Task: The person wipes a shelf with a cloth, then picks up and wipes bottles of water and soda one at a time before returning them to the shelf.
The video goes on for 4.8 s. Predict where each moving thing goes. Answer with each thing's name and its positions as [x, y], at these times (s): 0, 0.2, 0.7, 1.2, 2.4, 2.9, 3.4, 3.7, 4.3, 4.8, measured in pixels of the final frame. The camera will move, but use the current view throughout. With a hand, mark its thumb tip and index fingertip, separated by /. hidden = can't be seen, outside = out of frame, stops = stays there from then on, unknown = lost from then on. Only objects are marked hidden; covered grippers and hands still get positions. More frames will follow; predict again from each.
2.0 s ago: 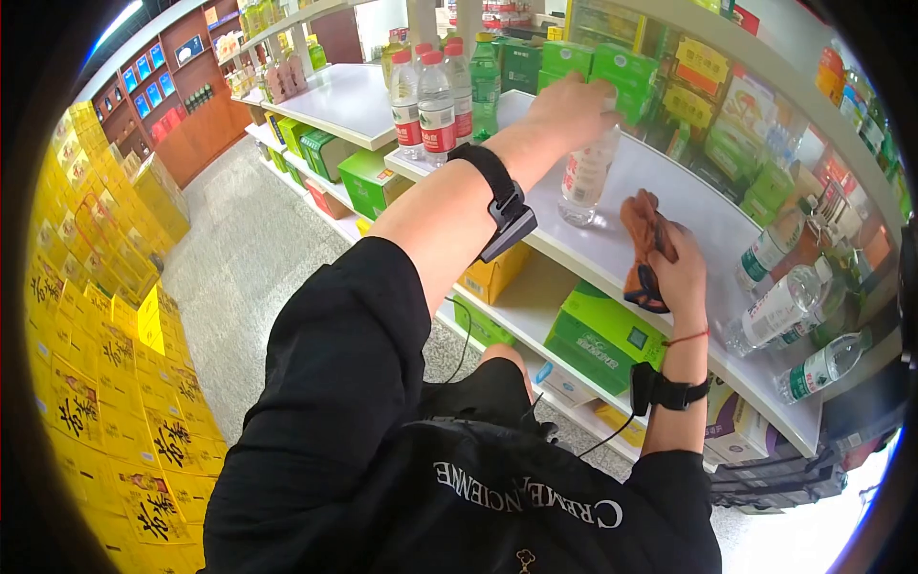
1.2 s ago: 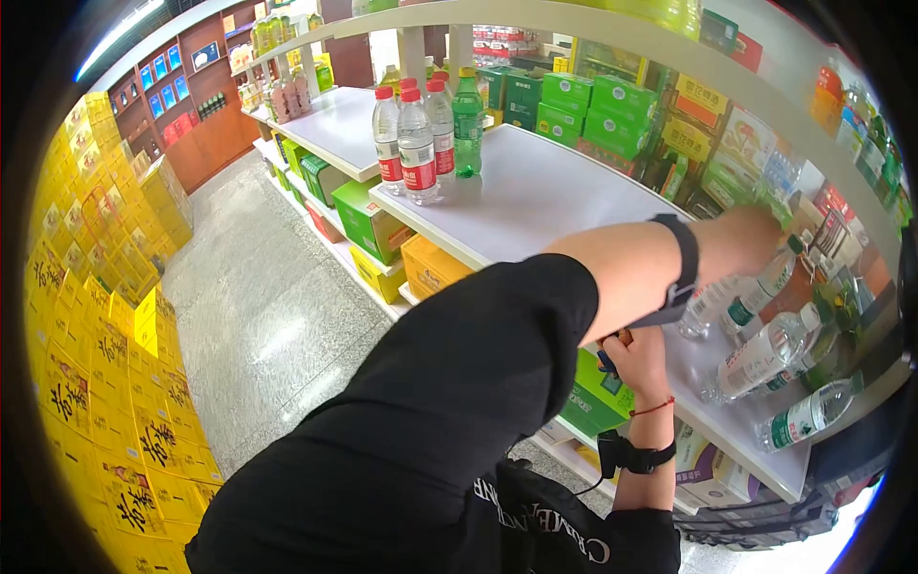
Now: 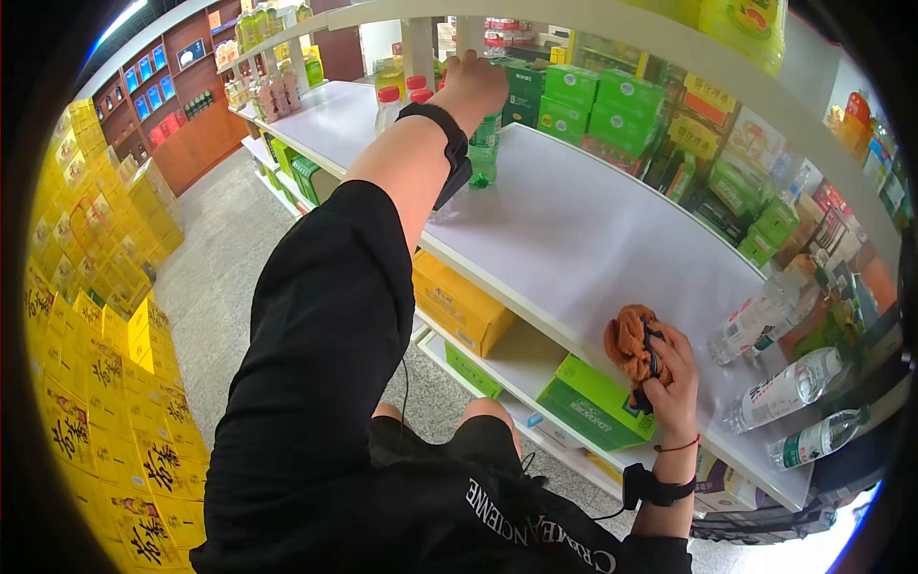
orange-brown cloth with dark trim: [635, 349] [636, 348] [635, 350] [680, 307] [625, 297] [654, 232] [621, 307] [658, 226] [651, 238] [604, 305]
green soda bottle: [485, 141] [485, 141] [523, 162] [601, 257] [598, 258] [593, 266] [592, 255] stops
left hand: [490, 88]/[488, 78] [488, 82]/[487, 69] [545, 94]/[534, 80] [663, 190]/[650, 167] [654, 178]/[629, 150] [658, 171]/[633, 146] [638, 170]/[618, 160] [652, 179]/[630, 158] [654, 175]/[633, 153] [642, 168]/[623, 159]
right hand: [655, 378]/[653, 343] [656, 377]/[653, 343] [656, 377]/[653, 342] [701, 311]/[703, 286] [643, 273]/[650, 249] [673, 223]/[692, 196] [634, 285]/[643, 255] [678, 234]/[694, 206] [676, 228]/[685, 206] [621, 285]/[631, 258]

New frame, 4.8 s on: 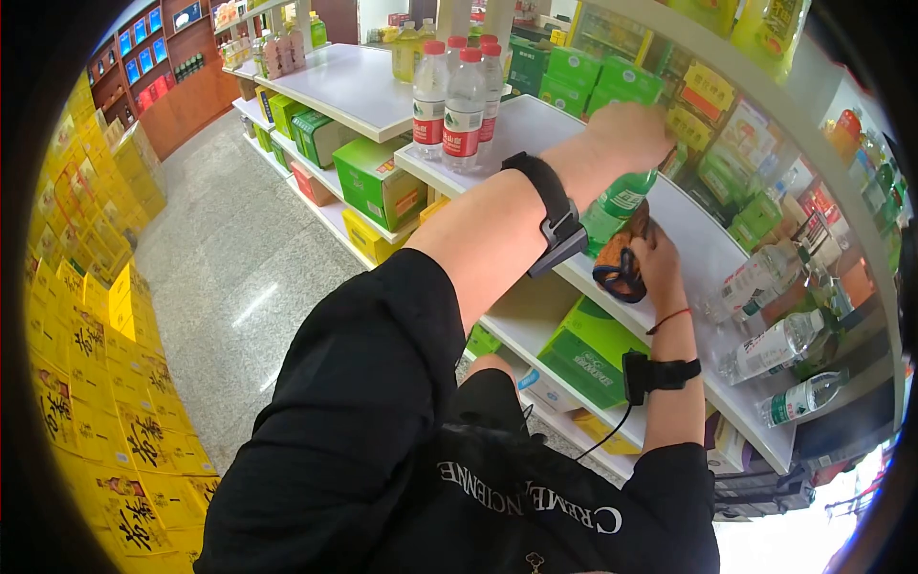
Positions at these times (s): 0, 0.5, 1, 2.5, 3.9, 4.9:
orange-brown cloth with dark trim: [621, 255] [632, 212] [654, 187] [648, 303] [647, 285] [668, 236]
green soda bottle: [618, 204] [598, 206] [602, 224] [750, 239] [729, 234] [729, 234]
red-capped water bottle: [463, 113] [463, 113] [463, 113] [463, 113] [468, 115] [615, 213]
left hand: [671, 138]/[652, 130] [666, 136]/[631, 117] [666, 137]/[630, 113] [766, 208]/[749, 184] [492, 65]/[471, 53] [667, 164]/[646, 144]
right hand: [638, 238]/[645, 217] [641, 208]/[652, 189] [669, 182]/[683, 160] [665, 304]/[665, 274] [666, 301]/[669, 270] [692, 235]/[701, 201]

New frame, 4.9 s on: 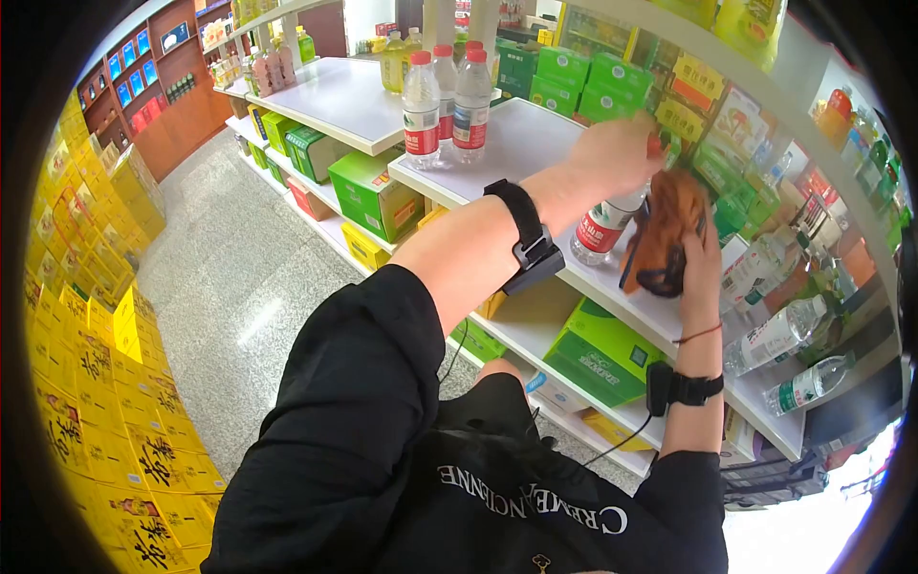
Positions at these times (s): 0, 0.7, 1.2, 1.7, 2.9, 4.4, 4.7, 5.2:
orange-brown cloth with dark trim: [664, 232] [644, 232] [603, 255] [623, 206] [620, 196] [611, 182] [577, 242] [639, 277]
red-capped water bottle: [610, 212] [607, 212] [589, 197] [582, 206] [569, 198] [553, 195] [554, 187] [569, 183]
left hand: [658, 161]/[636, 141] [653, 149]/[633, 142] [638, 143]/[611, 124] [638, 143]/[618, 131] [621, 131]/[601, 122] [614, 126]/[580, 113] [605, 120]/[571, 112] [619, 132]/[597, 119]
right hand: [688, 230]/[695, 194] [670, 213]/[675, 190] [616, 242]/[624, 216] [637, 207]/[653, 178] [639, 194]/[648, 163] [621, 181]/[637, 154] [589, 243]/[596, 209] [657, 290]/[662, 257]

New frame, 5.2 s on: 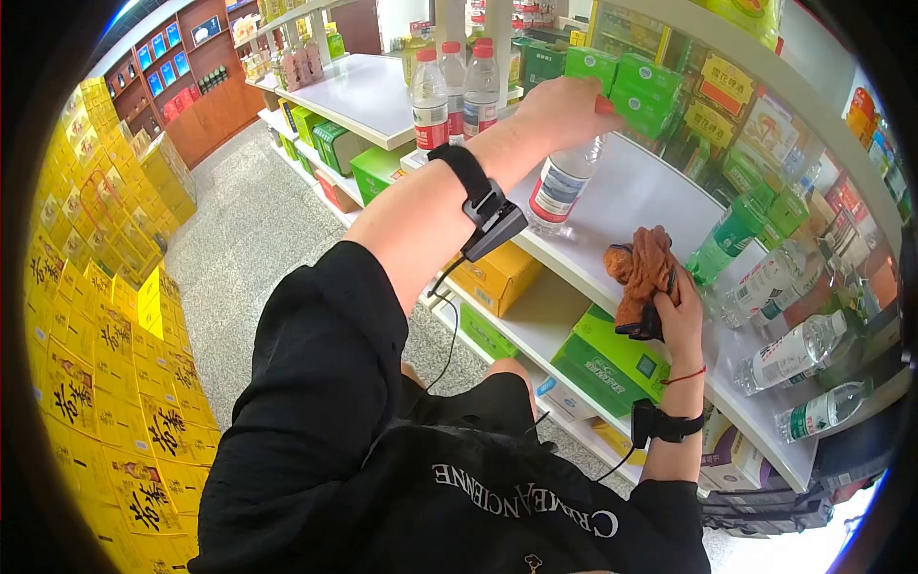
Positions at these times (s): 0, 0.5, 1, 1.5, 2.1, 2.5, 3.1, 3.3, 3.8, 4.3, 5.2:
orange-brown cloth with dark trim: [643, 280] [642, 280] [641, 285] [641, 277] [640, 277] [640, 278] [657, 193] [622, 205] [643, 167] [605, 250] [604, 177]
red-capped water bottle: [564, 177] [670, 184] [702, 204] [693, 190] stops
red-capped water bottle: [480, 96] [480, 96] [480, 96] [480, 96] [485, 109] [547, 148] [592, 207] [588, 204] [579, 201] [577, 201] [553, 197]
left hand: [616, 123]/[596, 110] [706, 142]/[683, 131] [746, 181]/[727, 162] [653, 103]/[639, 85] [511, 61]/[491, 53] [565, 82]/[542, 82] [650, 135]/[626, 127] [624, 129]/[611, 123] [623, 132]/[597, 119] [618, 136]/[597, 127] [594, 116]/[580, 106]
right hand: [662, 295]/[669, 259] [662, 299]/[664, 258] [659, 298]/[666, 259] [660, 296]/[666, 259] [660, 294]/[670, 260] [660, 293]/[668, 260] [674, 179]/[689, 155] [635, 196]/[645, 169] [664, 165]/[669, 144] [617, 229]/[624, 202] [624, 174]/[645, 143]

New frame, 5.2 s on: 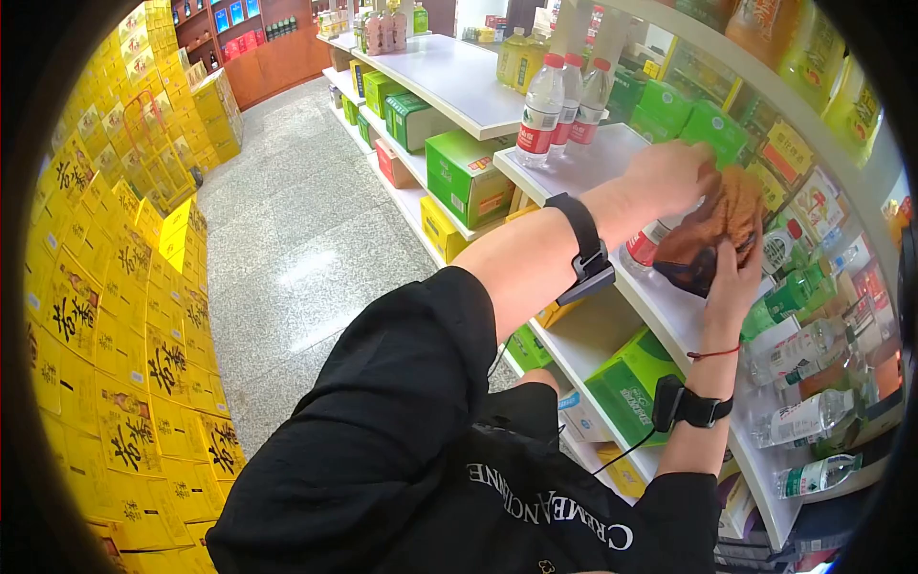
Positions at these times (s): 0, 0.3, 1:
orange-brown cloth with dark trim: [709, 232] [649, 279] [642, 276]
right hand: [728, 236]/[746, 213] [664, 278]/[684, 255] [657, 272]/[669, 248]

